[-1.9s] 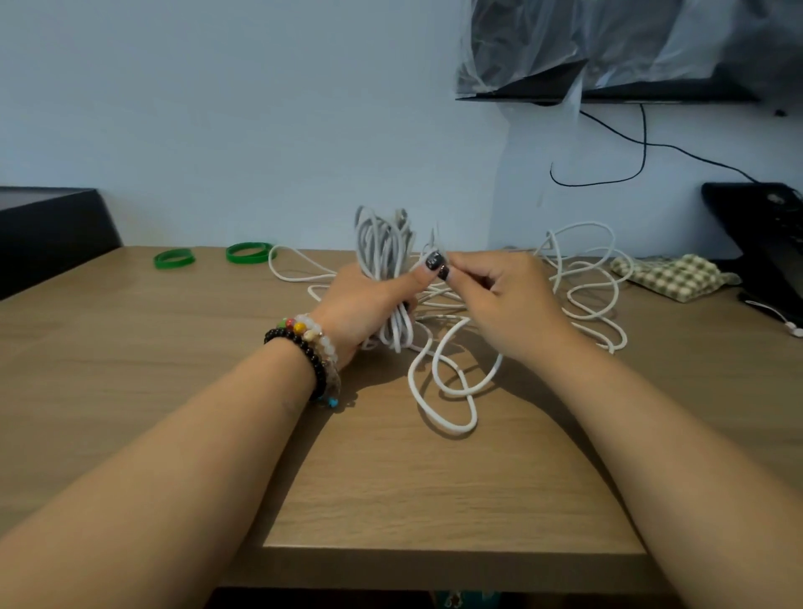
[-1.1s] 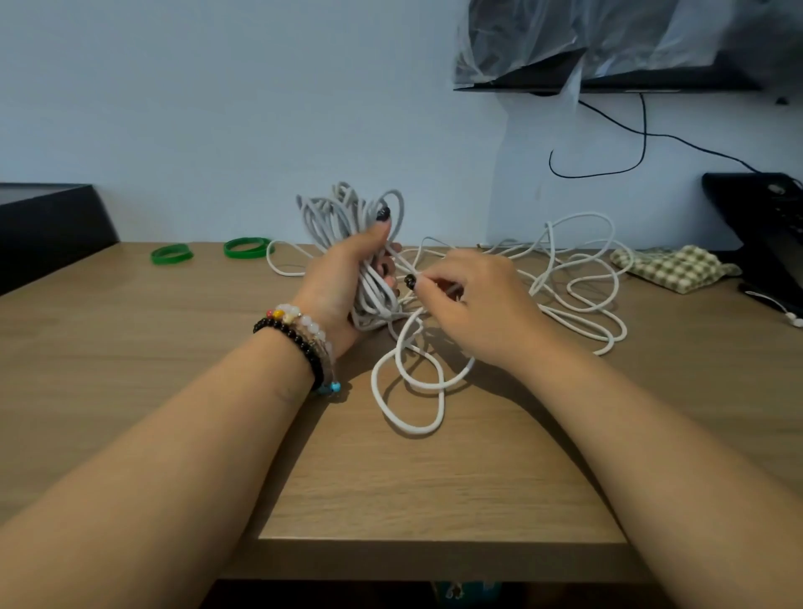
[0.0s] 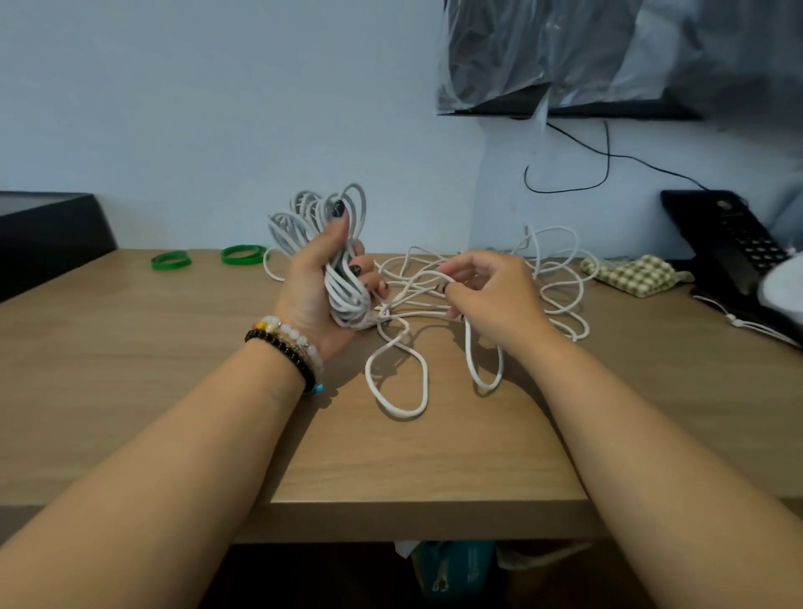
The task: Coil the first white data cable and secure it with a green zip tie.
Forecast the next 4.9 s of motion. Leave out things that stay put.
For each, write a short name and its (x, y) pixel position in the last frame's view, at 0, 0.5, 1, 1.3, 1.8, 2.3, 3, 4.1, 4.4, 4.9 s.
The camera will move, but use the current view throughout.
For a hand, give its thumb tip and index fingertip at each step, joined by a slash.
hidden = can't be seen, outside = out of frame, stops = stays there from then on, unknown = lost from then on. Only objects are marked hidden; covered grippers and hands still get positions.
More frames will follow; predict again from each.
white data cable: (331, 257) (363, 278) (320, 241) (335, 213) (332, 148) (434, 256) (324, 148) (526, 248) (535, 225) (306, 82)
left hand: (349, 214)/(354, 252) (405, 281)/(393, 298) (379, 245)/(359, 275) (406, 217)/(375, 245) (422, 153)/(422, 207) (504, 252)/(508, 288) (361, 211)/(309, 223) (575, 336)/(562, 354) (641, 273)/(600, 333) (491, 139)/(458, 174)
right hand: (445, 284)/(436, 273) (538, 323)/(545, 318) (602, 187)/(582, 211) outside/(628, 32) outside (717, 223)/(673, 237) (468, 386)/(485, 344) (774, 318)/(706, 412) (705, 346)/(708, 421) outside

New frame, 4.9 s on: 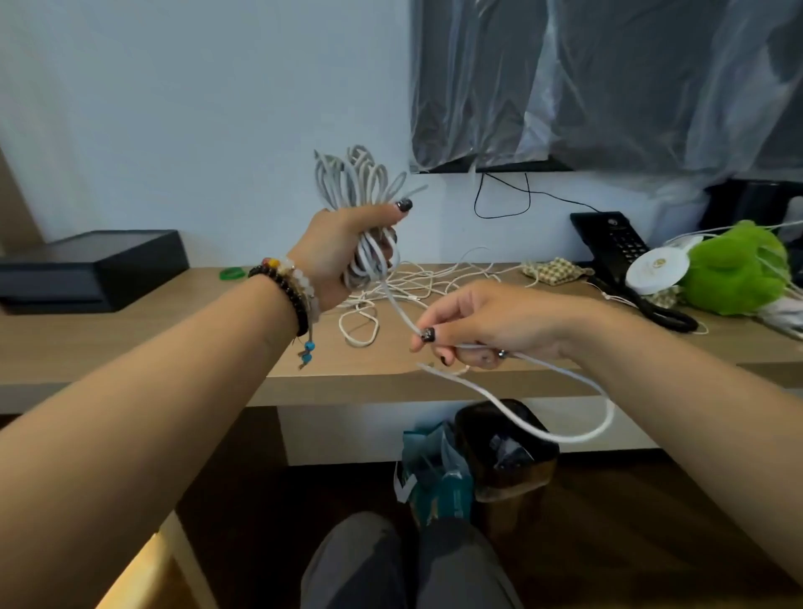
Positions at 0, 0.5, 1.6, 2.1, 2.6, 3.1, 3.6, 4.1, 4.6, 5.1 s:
white data cable: (359, 213) (331, 278) (383, 280) (348, 251) (354, 256) (361, 259) (349, 257) (351, 253) (324, 247) (359, 259)
left hand: (401, 219)/(391, 229) (371, 288)/(355, 289) (405, 295)/(407, 300) (370, 249)/(360, 257) (381, 253)/(372, 262) (391, 261)/(385, 263) (372, 250)/(374, 259) (365, 237)/(369, 248) (337, 228)/(337, 240) (378, 254)/(382, 264)
right hand: (433, 338)/(415, 353) (474, 328)/(473, 351) (406, 241)/(409, 242) (406, 246)/(398, 249) (397, 252)/(389, 249) (391, 258)/(389, 267) (383, 275)/(376, 283) (388, 283)/(384, 294) (392, 287)/(391, 299) (388, 274)/(381, 270)

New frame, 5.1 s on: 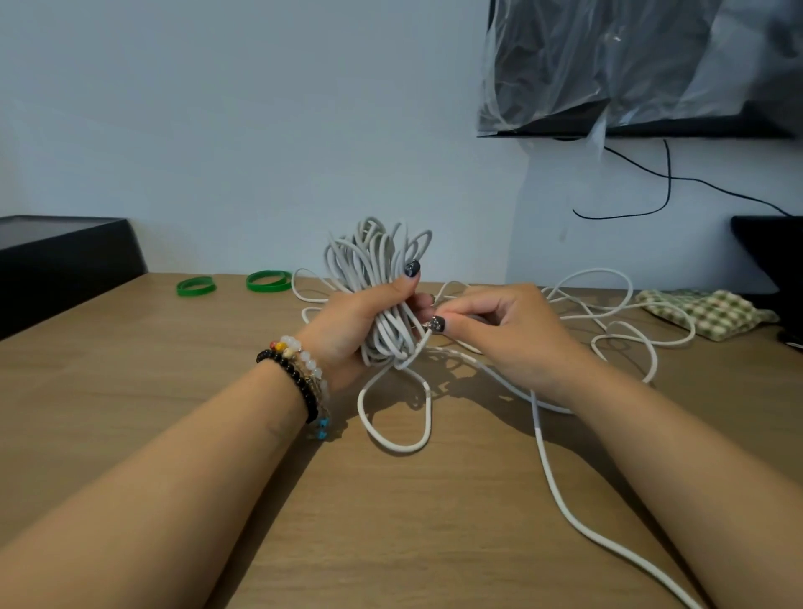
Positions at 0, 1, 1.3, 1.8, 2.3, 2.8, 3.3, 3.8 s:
white data cable: (380, 289) (375, 289) (392, 304) (321, 264) (373, 287) (390, 304) (390, 300) (374, 287)
left hand: (417, 281)/(424, 300) (414, 283)/(413, 296) (437, 330)/(424, 327) (365, 253)/(356, 262) (421, 292)/(406, 302) (442, 303)/(434, 316) (441, 301)/(431, 299) (421, 281)/(409, 299)
right hand: (435, 319)/(422, 312) (463, 279)/(459, 284) (467, 277)/(462, 273) (476, 278)/(459, 280) (471, 277)/(455, 277) (450, 302)/(433, 300) (431, 320)/(415, 333) (439, 314)/(426, 346)

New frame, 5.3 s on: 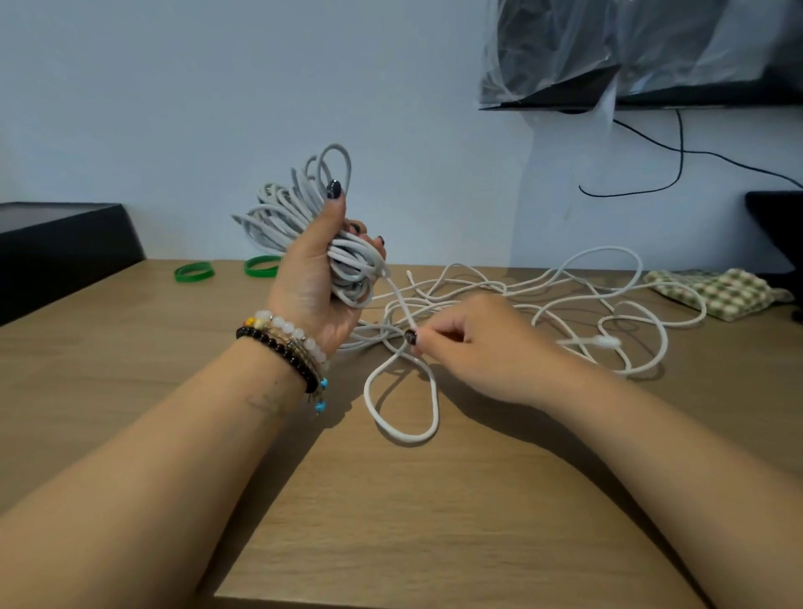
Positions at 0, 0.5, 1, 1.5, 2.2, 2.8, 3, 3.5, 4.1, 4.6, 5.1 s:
white data cable: (320, 232) (381, 257) (394, 271) (417, 293) (395, 282) (408, 296) (405, 293) (426, 307) (449, 326) (378, 305) (398, 332)
left hand: (343, 195)/(353, 226) (439, 243)/(414, 270) (445, 266)/(422, 292) (452, 323)/(451, 296) (448, 283)/(432, 288) (455, 327)/(459, 290) (444, 317)/(445, 296) (471, 346)/(471, 312) (482, 368)/(486, 339) (411, 336)/(417, 317) (430, 356)/(431, 322)
right hand: (409, 333)/(419, 369) (413, 334)/(434, 363) (469, 261)/(457, 268) (471, 269)/(468, 265) (476, 268)/(469, 258) (465, 283)/(464, 273) (471, 276)/(472, 264) (478, 276)/(455, 225) (419, 276)/(420, 255) (339, 244)/(347, 226) (368, 249)/(377, 254)

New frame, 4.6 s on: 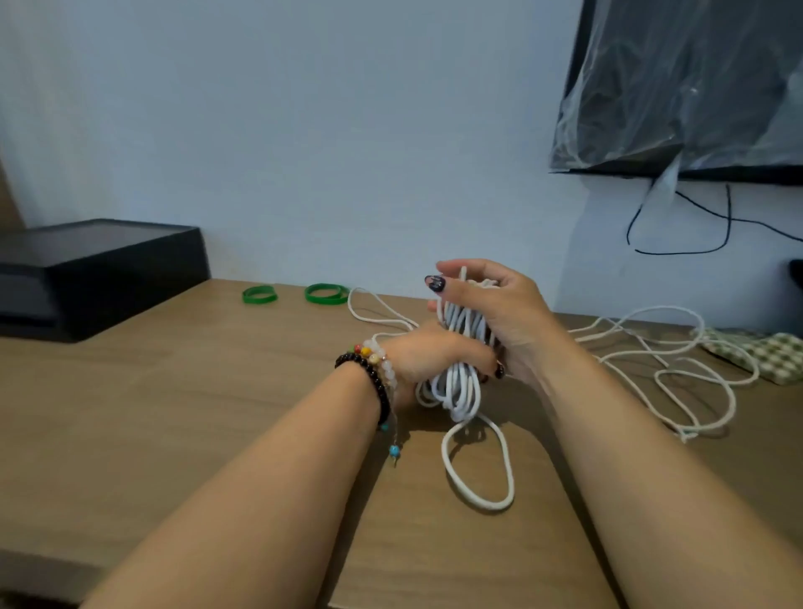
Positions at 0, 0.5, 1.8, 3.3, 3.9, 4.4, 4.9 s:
white data cable: (462, 345) (480, 372) (444, 379) (526, 357) (464, 296) (470, 302) (498, 322)
green zip tie: (260, 294) (260, 294) (298, 251) hidden (501, 290) (537, 271) (557, 301)
left hand: (488, 377)/(497, 359) (512, 398)/(509, 365) (303, 266)/(298, 262) (557, 383)/(557, 364) (497, 314)/(492, 314) (514, 331)/(493, 321) (526, 341)/(540, 354)
right hand: (432, 288)/(438, 272) (454, 293)/(465, 300) (437, 300)/(454, 314) (500, 270)/(504, 277) (503, 301)/(496, 289) (582, 255)/(523, 267) (579, 258)/(592, 253)

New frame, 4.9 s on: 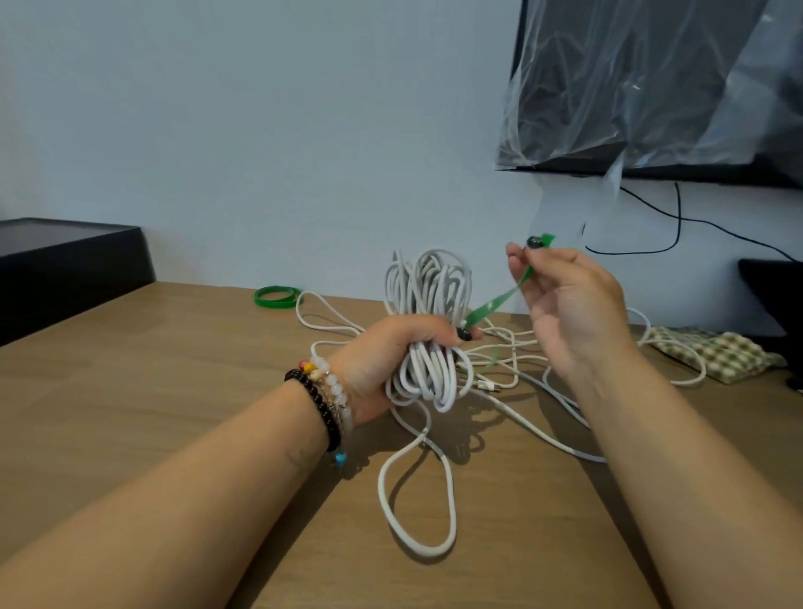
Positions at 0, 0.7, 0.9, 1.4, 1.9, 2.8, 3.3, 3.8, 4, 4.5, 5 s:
white data cable: (430, 326) (418, 326) (412, 317) (396, 300) (401, 306) (417, 315) (404, 311) (405, 313) (402, 311) (404, 308) (414, 303)
green zip tie: (494, 303) (582, 291) (483, 302) (487, 380) (513, 368) (474, 358) (490, 359) (494, 366) (483, 340) hidden hidden
left hand: (459, 346)/(474, 360) (457, 348)/(450, 352) (451, 334)/(449, 345) (430, 307)/(454, 294) (443, 314)/(450, 320) (455, 284)/(472, 312) (430, 306)/(444, 331) (440, 321)/(478, 324) (431, 326)/(446, 326) (439, 331)/(440, 326) (444, 323)/(455, 309)
right hand: (520, 257)/(530, 253) (678, 205)/(685, 215) (513, 241)/(515, 241) (449, 300)/(445, 314) (484, 301)/(479, 305) (450, 323)/(454, 310) (466, 316)/(472, 306) (451, 315)/(470, 305) (458, 310)/(468, 304) (442, 363)/(421, 324) (394, 393)/(390, 363)

